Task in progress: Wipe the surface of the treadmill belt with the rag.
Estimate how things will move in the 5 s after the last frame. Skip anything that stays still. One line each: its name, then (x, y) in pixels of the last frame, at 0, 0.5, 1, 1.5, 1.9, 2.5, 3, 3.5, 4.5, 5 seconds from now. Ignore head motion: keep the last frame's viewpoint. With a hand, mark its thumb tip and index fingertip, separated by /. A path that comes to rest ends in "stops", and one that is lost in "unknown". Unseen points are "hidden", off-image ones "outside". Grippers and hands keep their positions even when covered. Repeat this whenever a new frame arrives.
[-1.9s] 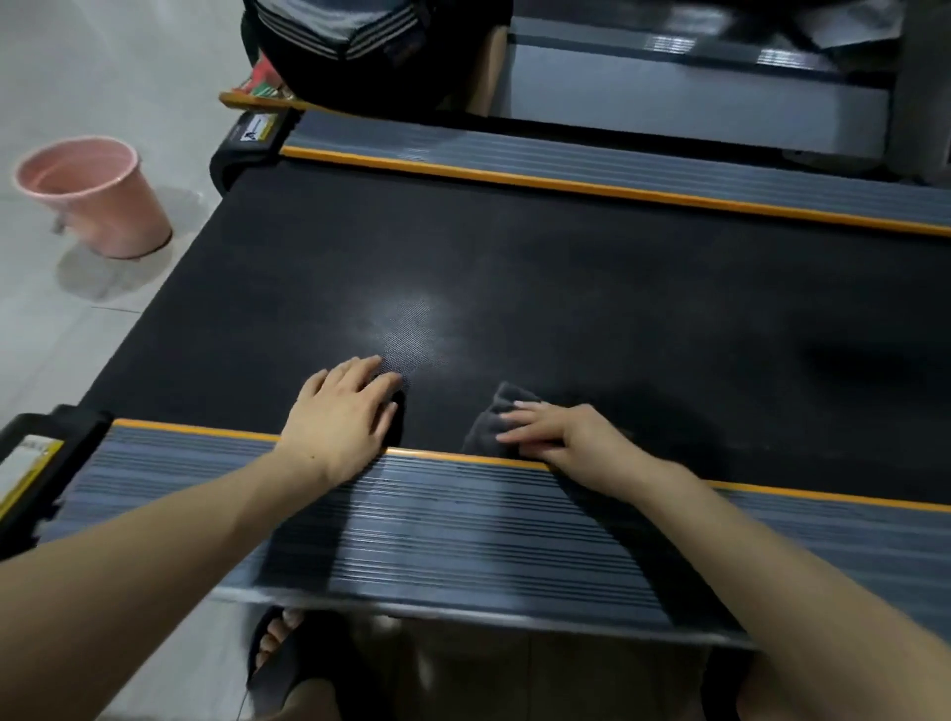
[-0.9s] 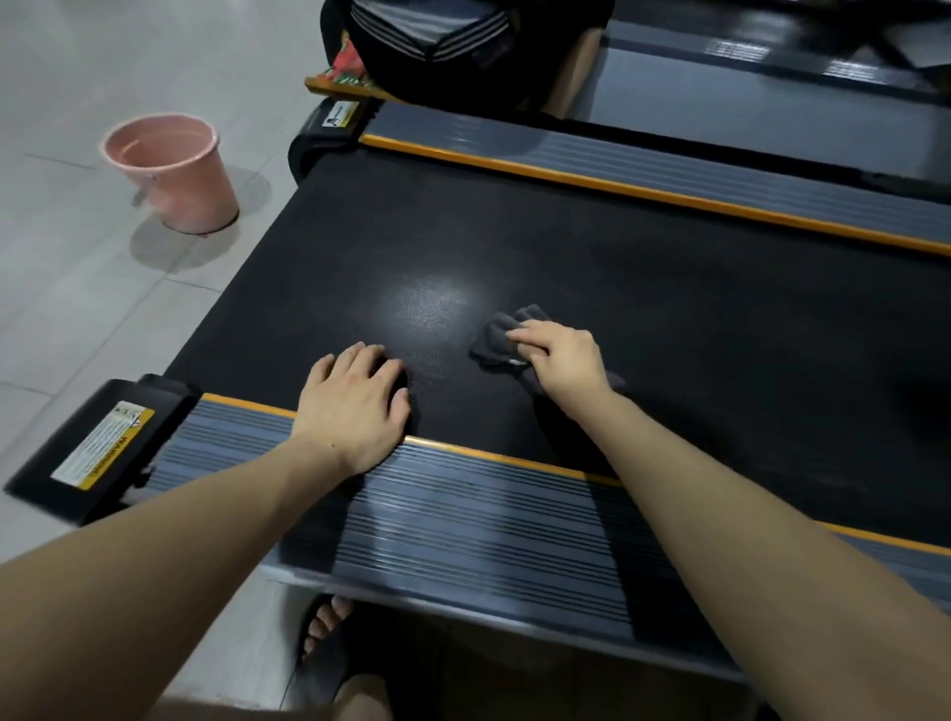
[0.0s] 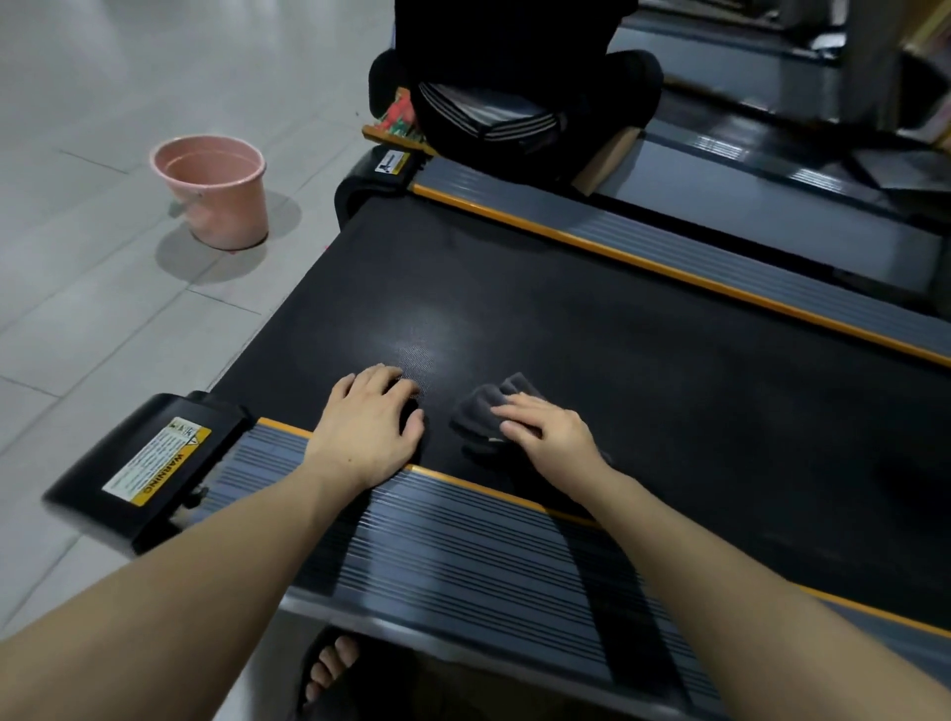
dark gray rag: (493, 415) (487, 435) (486, 404) (480, 402) (460, 346) (487, 265) (484, 239) (464, 234) (435, 240) (478, 237)
left hand: (416, 410)/(411, 393) (422, 406)/(418, 395) (421, 403)/(419, 381) (421, 405)/(416, 377) (411, 346)/(416, 324) (408, 260)/(415, 250) (393, 240)/(398, 243) (368, 248)/(377, 243) (369, 254)/(373, 245) (372, 256)/(380, 249)
right hand: (506, 425)/(494, 408) (503, 439)/(489, 426) (495, 414)/(479, 389) (494, 410)/(478, 386) (474, 349)/(464, 330) (497, 266)/(496, 254) (490, 234)/(495, 230) (468, 239)/(470, 227) (442, 251)/(436, 237) (486, 241)/(479, 230)

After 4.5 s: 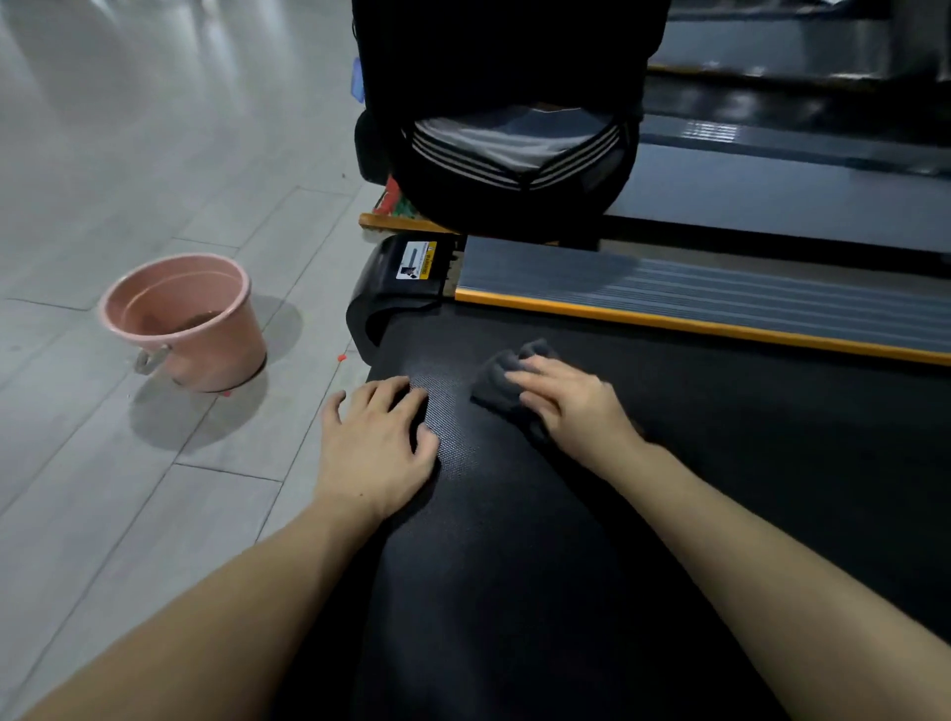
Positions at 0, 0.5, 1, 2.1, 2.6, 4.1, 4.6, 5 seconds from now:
dark gray rag: (510, 381) (565, 356) (587, 358) (514, 355) (497, 342) (359, 491) (335, 599) (389, 503)
left hand: (422, 428)/(421, 404) (427, 431)/(432, 408) (426, 434)/(434, 405) (419, 433)/(431, 403) (411, 428)/(426, 405) (276, 500)/(286, 482) (258, 513)/(269, 474) (309, 620)/(324, 557)
right hand: (524, 396)/(510, 376) (578, 362)/(564, 346) (603, 361)/(588, 336) (531, 351)/(520, 328) (511, 340)/(500, 320) (388, 481)/(365, 458) (364, 604)/(341, 569) (413, 505)/(399, 472)

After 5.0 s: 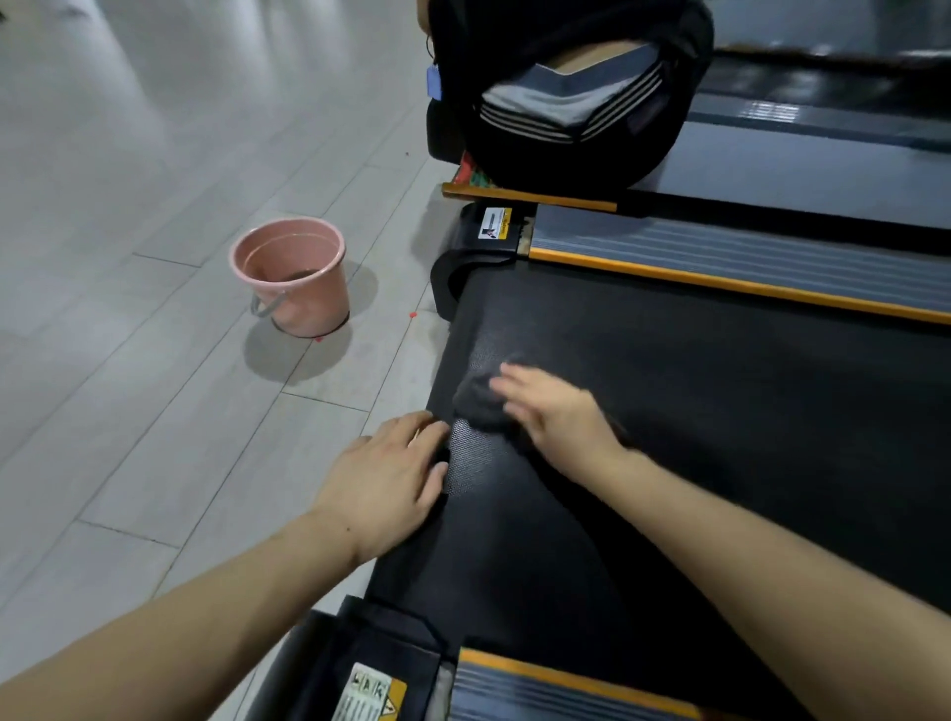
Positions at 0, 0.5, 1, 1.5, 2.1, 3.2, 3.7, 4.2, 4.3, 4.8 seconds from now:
dark gray rag: (487, 400) (538, 366) (595, 355) (634, 355) (685, 375) (703, 475) (669, 578) (684, 643) (679, 641) (513, 594)
left hand: (441, 465)/(442, 432) (478, 445)/(476, 417) (535, 455)/(528, 430) (561, 473)/(553, 448) (615, 479)/(613, 450) (623, 633)/(595, 579) (581, 648)/(574, 589) (557, 636)/(550, 581) (548, 636)/(542, 581) (480, 619)/(478, 568)
right hand: (507, 401)/(495, 378) (553, 371)/(543, 349) (610, 359)/(599, 338) (652, 356)/(640, 334) (700, 385)/(686, 358) (726, 479)/(705, 448) (694, 564)/(664, 542) (721, 670)/(683, 646) (718, 672)/(681, 643) (526, 591)/(497, 569)

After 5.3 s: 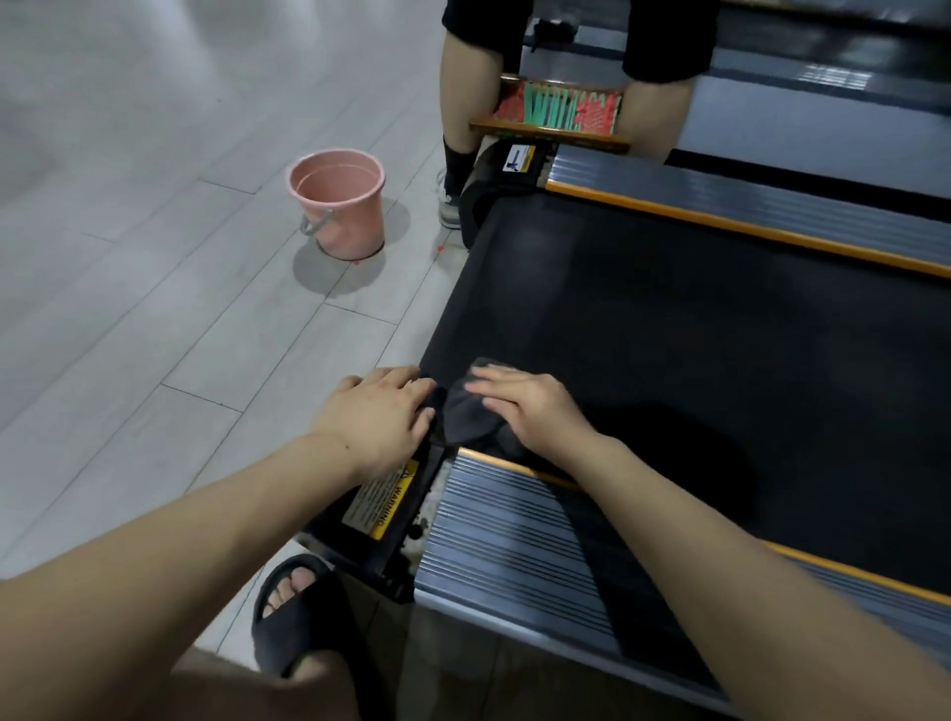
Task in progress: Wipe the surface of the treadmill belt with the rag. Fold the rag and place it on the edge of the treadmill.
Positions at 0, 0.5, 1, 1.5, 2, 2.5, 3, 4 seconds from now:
dark gray rag: (477, 406) (462, 377) (433, 388) (421, 387) (435, 343) (465, 258) (486, 211) (575, 342)
left hand: (432, 403)/(434, 377) (399, 417)/(396, 396) (394, 397)/(390, 378) (372, 378)/(369, 359) (406, 339)/(403, 315) (436, 298)/(430, 280) (447, 294)/(441, 269) (488, 361)/(487, 340)
right hand: (490, 401)/(473, 387) (482, 371)/(465, 356) (457, 385)/(438, 369) (435, 403)/(420, 376) (446, 356)/(435, 338) (476, 261)/(470, 248) (499, 210)/(494, 199) (592, 343)/(579, 321)

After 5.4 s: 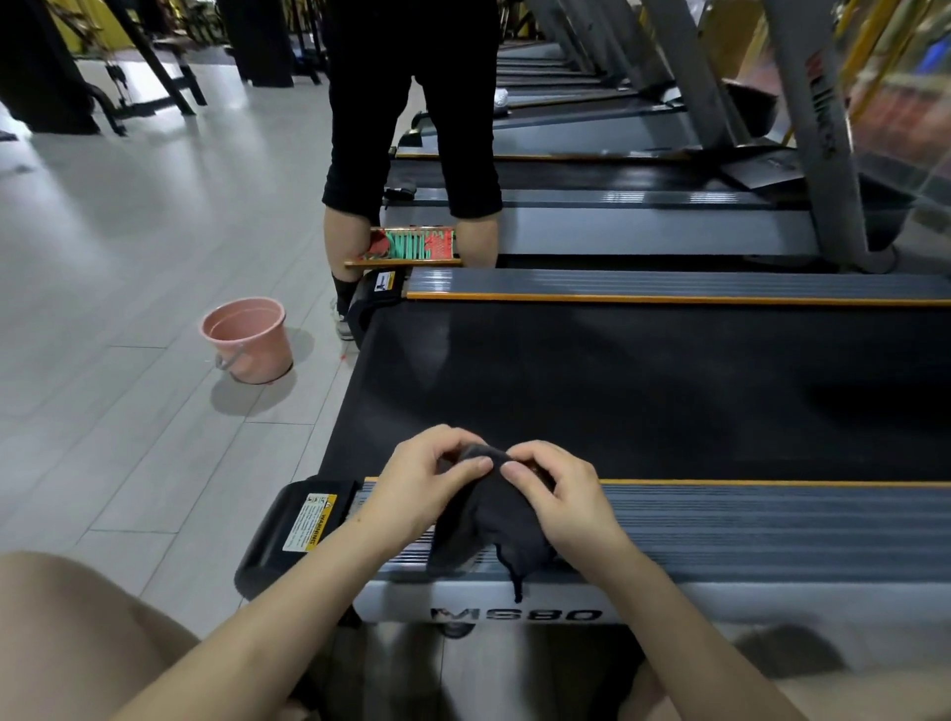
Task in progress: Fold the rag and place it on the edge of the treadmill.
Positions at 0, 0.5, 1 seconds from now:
dark gray rag: (487, 514) (464, 504) (469, 535)
left hand: (488, 464)/(494, 451) (448, 433)/(449, 428) (429, 474)/(421, 485)
right hand: (507, 464)/(503, 462) (520, 500)/(517, 488) (510, 484)/(517, 478)

